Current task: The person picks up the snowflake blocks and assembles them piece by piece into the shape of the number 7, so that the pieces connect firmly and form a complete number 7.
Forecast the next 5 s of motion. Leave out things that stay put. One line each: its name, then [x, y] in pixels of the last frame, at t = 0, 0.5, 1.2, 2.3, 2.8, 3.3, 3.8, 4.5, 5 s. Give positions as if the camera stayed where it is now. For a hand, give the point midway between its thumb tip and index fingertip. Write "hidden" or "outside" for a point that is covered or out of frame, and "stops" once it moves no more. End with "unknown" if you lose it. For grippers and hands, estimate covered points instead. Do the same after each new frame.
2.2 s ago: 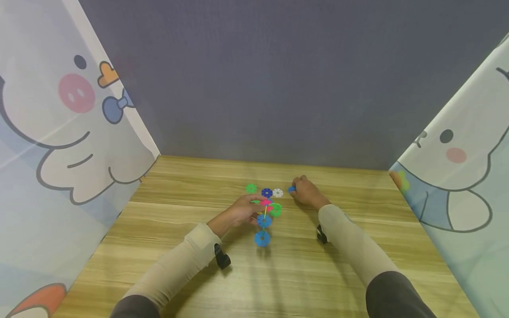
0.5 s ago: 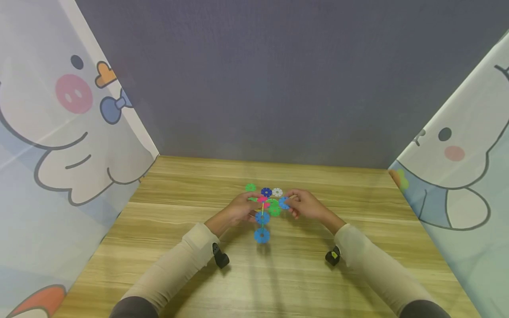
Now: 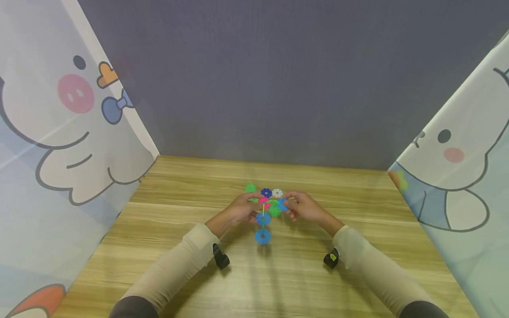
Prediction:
multicolored snowflake block assembly: [263, 218] [262, 220] [261, 221] [258, 227] [256, 225] [256, 225] [255, 225] [254, 222] [253, 221]
light blue snowflake block: [282, 205] [280, 206] [278, 207] [276, 213] [275, 211] [275, 211] [273, 212] [271, 208] [270, 206]
green snowflake block: [274, 211] [274, 211] [274, 211] hidden hidden hidden [279, 206] stops
left hand: [264, 205] [262, 205] [262, 207] [259, 213] [258, 211] [257, 211] [256, 212] [254, 208] [253, 208]
right hand: [282, 205] [280, 206] [279, 207] [279, 208] [274, 213] [275, 215] [281, 210] stops

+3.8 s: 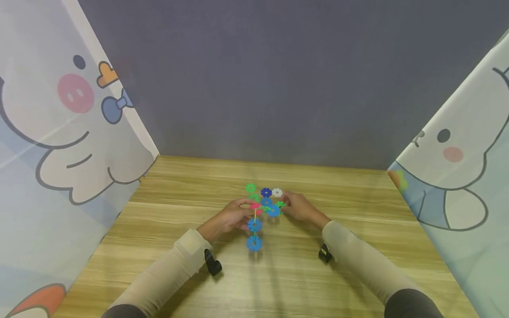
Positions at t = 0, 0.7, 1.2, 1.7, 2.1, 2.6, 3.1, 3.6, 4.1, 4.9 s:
left hand: [255, 212] [254, 208] [253, 207] [254, 207] [254, 206] [256, 205] [256, 208] [256, 202] [261, 200] [269, 211]

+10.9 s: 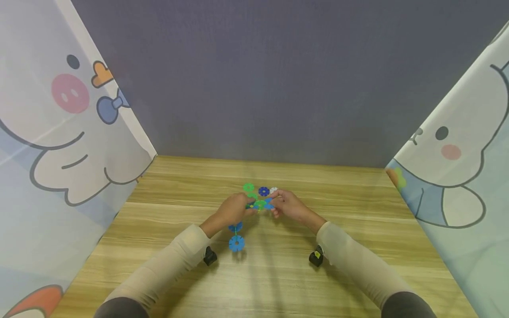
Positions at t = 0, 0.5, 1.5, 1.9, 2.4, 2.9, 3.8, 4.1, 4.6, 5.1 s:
multicolored snowflake block assembly: [235, 226] [235, 226] [234, 227] [231, 230] [228, 233] stops
light blue snowflake block: [252, 207] [251, 206] [252, 209] [250, 212] [248, 215] stops
green snowflake block: [260, 205] [258, 204] [260, 207] [258, 210] [255, 215] [255, 218] [255, 219] [255, 219] [255, 217] [257, 215]
light blue snowflake block: [268, 204] [266, 204] [268, 208] [266, 213] [265, 218] [264, 220] [265, 223] [264, 223] [265, 221] [266, 218]
yellow snowflake block: hidden hidden hidden hidden [255, 208] [255, 208] [255, 208] [257, 207] [262, 204] [266, 204]
left hand: [255, 210] [255, 209] [256, 212] [254, 217] [253, 222] [252, 225] [252, 227] [253, 227] [253, 225] [255, 223]
right hand: [270, 203] [267, 203] [268, 208] [267, 208] [258, 207] [251, 210] [253, 211] [256, 211] [261, 209] [264, 209]

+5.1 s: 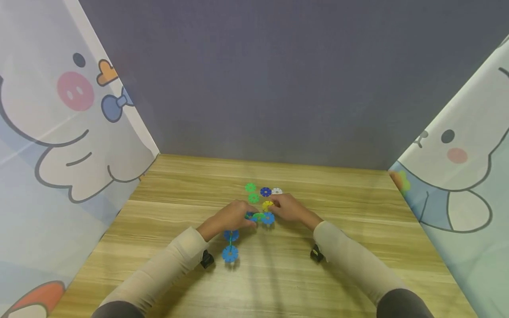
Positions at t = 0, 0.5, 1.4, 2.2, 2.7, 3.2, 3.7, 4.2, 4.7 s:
multicolored snowflake block assembly: [231, 235] [232, 233] [230, 232] [232, 230] [232, 230] [229, 230] [226, 233] [223, 235] [221, 237]
light blue snowflake block: [268, 218] [267, 215] [264, 211] [266, 211] [267, 210] [264, 210] [262, 211] [261, 212] [257, 213]
left hand: [257, 224] [257, 221] [254, 217] [255, 215] [255, 214] [254, 213] [262, 213] [264, 214] [261, 217]
right hand: [266, 210] [276, 212] [279, 216] [278, 216] [278, 216] [272, 215] [269, 215] stops

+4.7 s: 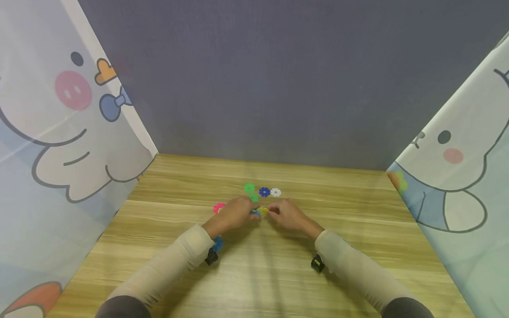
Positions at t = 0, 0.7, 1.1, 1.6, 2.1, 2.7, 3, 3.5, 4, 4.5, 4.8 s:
dark blue snowflake block: [264, 192] [264, 192] [264, 192] [264, 192] [264, 191] [266, 193] [267, 195] [271, 197] [270, 206] stops
right hand: [266, 217] [270, 203] [278, 195] [272, 193] [265, 195] [265, 196] [267, 198] [269, 197] [270, 207] stops

